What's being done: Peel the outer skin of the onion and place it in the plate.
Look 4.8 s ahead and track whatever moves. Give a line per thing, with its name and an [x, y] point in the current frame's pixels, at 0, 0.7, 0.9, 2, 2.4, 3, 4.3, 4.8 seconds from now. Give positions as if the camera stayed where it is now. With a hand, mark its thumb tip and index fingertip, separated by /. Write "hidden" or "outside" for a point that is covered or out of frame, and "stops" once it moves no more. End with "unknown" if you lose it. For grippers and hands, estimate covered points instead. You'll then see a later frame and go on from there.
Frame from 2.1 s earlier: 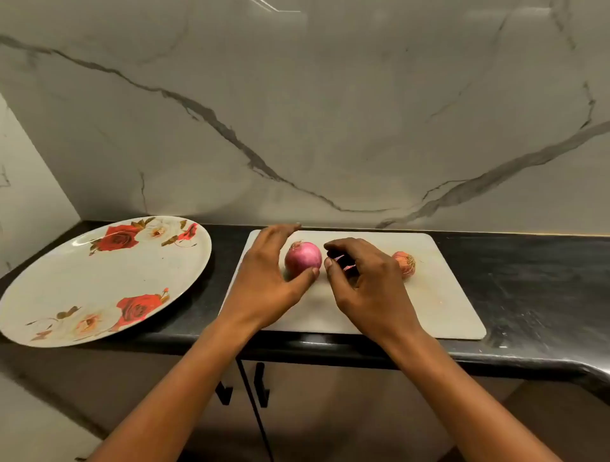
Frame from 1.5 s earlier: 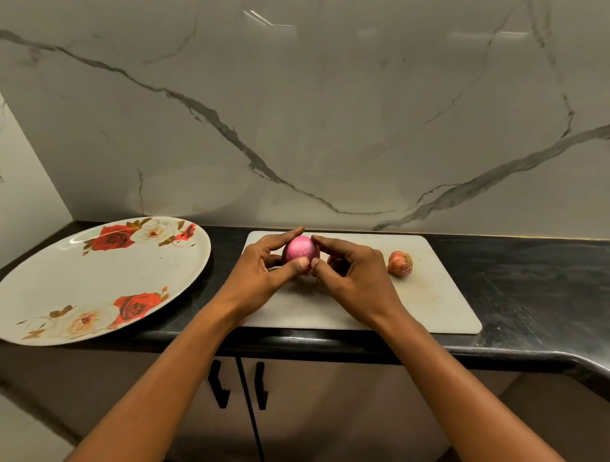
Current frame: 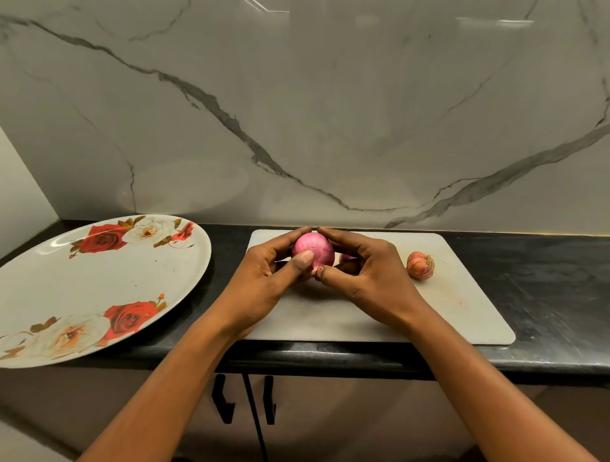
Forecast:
large red onion: [314, 251] [310, 250] [310, 248] [296, 243] [303, 250] [309, 247] [305, 248] [309, 254]
left hand: [309, 258]/[313, 232] [304, 251]/[308, 228] [302, 248]/[306, 227] [288, 237]/[292, 224] [286, 237]/[303, 225] [302, 256]/[304, 225] [312, 269]/[308, 224] [317, 276]/[314, 229]
right hand: [317, 268]/[316, 228] [328, 260]/[320, 224] [315, 262]/[325, 214] [334, 253]/[333, 234] [308, 268]/[315, 224] [320, 261]/[316, 245] [321, 256]/[324, 224] [325, 264]/[322, 232]

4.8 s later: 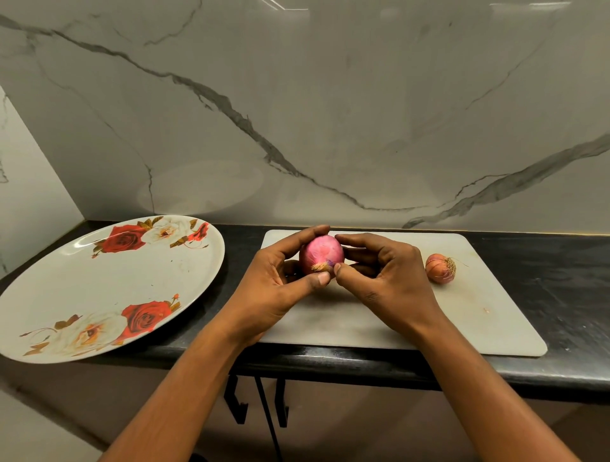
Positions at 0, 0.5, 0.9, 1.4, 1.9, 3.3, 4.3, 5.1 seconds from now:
large red onion: [321, 256] [317, 251] [329, 255] [326, 260] [331, 253] [335, 255] [329, 266] [331, 264]
left hand: [329, 279]/[326, 230] [321, 256]/[316, 218] [314, 261]/[321, 231] [308, 261]/[317, 240] [303, 254]/[310, 238] [311, 259]/[312, 250] [302, 259]/[307, 256] [309, 257]/[313, 252]
right hand: [338, 266]/[335, 233] [332, 270]/[331, 220] [319, 283]/[327, 229] [318, 289]/[322, 235] [319, 280]/[332, 227] [322, 278]/[334, 226] [322, 289]/[323, 237] [322, 287]/[324, 239]

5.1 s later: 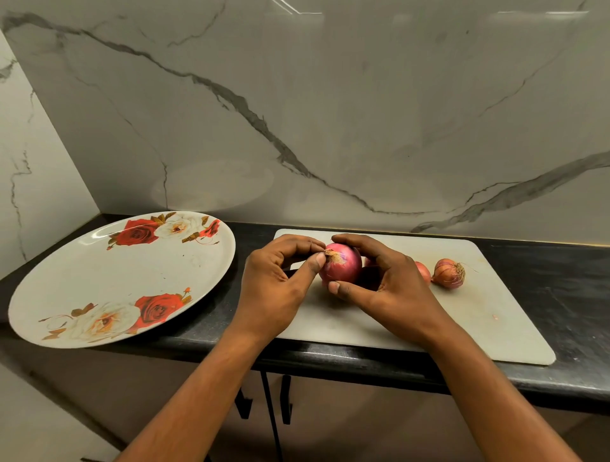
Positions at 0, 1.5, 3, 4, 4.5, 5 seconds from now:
left hand: [319, 256]/[323, 251] [328, 260]/[326, 250] [330, 265]/[328, 267] [329, 263]/[325, 263] [319, 265]/[322, 264] [323, 261]/[323, 257]
right hand: [331, 286]/[334, 239] [334, 289]/[340, 241] [341, 285]/[338, 237] [338, 287]/[340, 234] [336, 291]/[337, 235] [337, 285]/[342, 229]

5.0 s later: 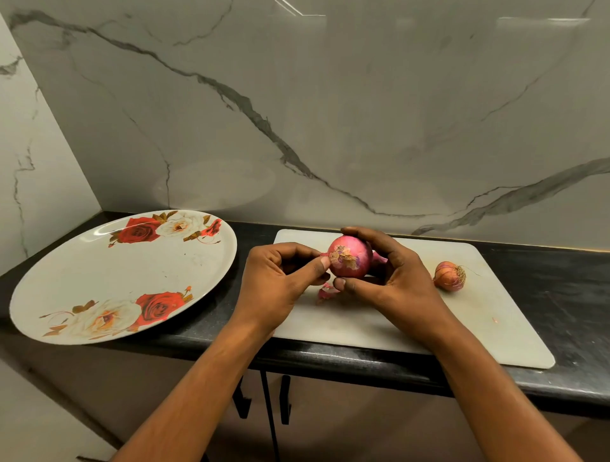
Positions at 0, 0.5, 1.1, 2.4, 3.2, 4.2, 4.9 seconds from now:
large red onion: [350, 256] [368, 241] [348, 253] [335, 256] [339, 260] [335, 254] [328, 248]
left hand: [324, 261]/[324, 258] [321, 261]/[322, 260] [324, 254]/[323, 240] [326, 256]/[329, 233] [337, 266]/[337, 234] [333, 259]/[331, 231] [329, 256]/[321, 228]
right hand: [338, 286]/[344, 230] [353, 261]/[370, 213] [349, 270]/[346, 228] [348, 265]/[341, 227] [354, 266]/[347, 234] [359, 263]/[348, 231] [353, 259]/[357, 261]

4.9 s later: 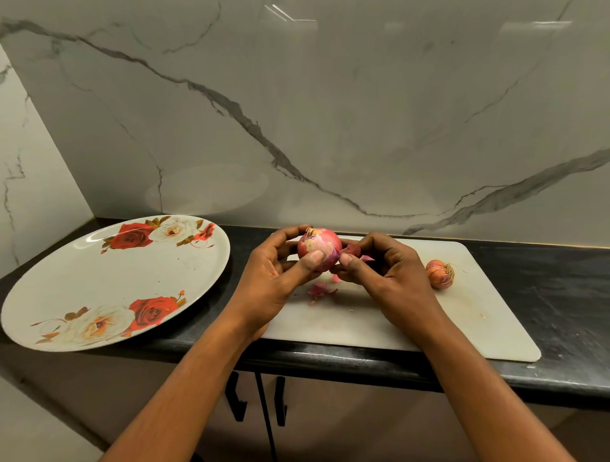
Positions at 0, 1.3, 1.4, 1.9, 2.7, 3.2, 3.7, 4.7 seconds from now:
left hand: [320, 257]/[312, 230] [330, 275]/[324, 232] [329, 276]/[321, 232] stops
right hand: [344, 260]/[348, 262] [351, 261]/[342, 235] [344, 259]/[344, 236] [349, 255]/[349, 255] [348, 258]/[343, 237] stops

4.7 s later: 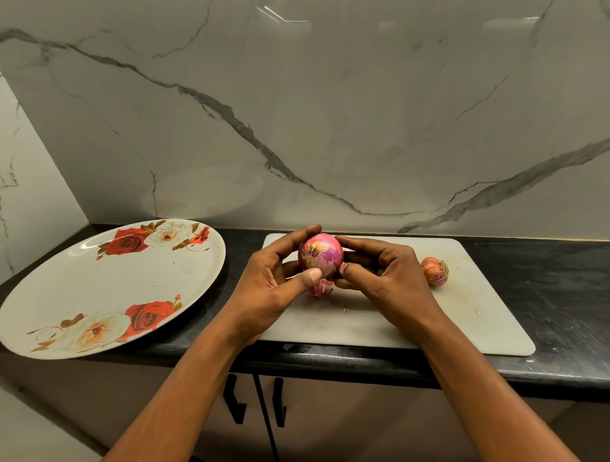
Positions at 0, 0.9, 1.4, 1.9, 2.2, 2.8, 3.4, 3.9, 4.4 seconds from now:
left hand: [319, 275]/[317, 229] [321, 273]/[313, 228] [320, 275]/[318, 230] [318, 271]/[316, 229] [316, 265]/[310, 227] [319, 267]/[312, 232] [321, 279]/[314, 235] [323, 290]/[323, 240] [321, 289]/[323, 240]
right hand: [341, 268]/[337, 236] [340, 263]/[339, 254] [341, 265]/[337, 240] [342, 260]/[336, 238] [334, 269]/[343, 247] [341, 260]/[341, 256] [342, 257]/[341, 234] [339, 273]/[331, 246] [340, 275]/[333, 247]

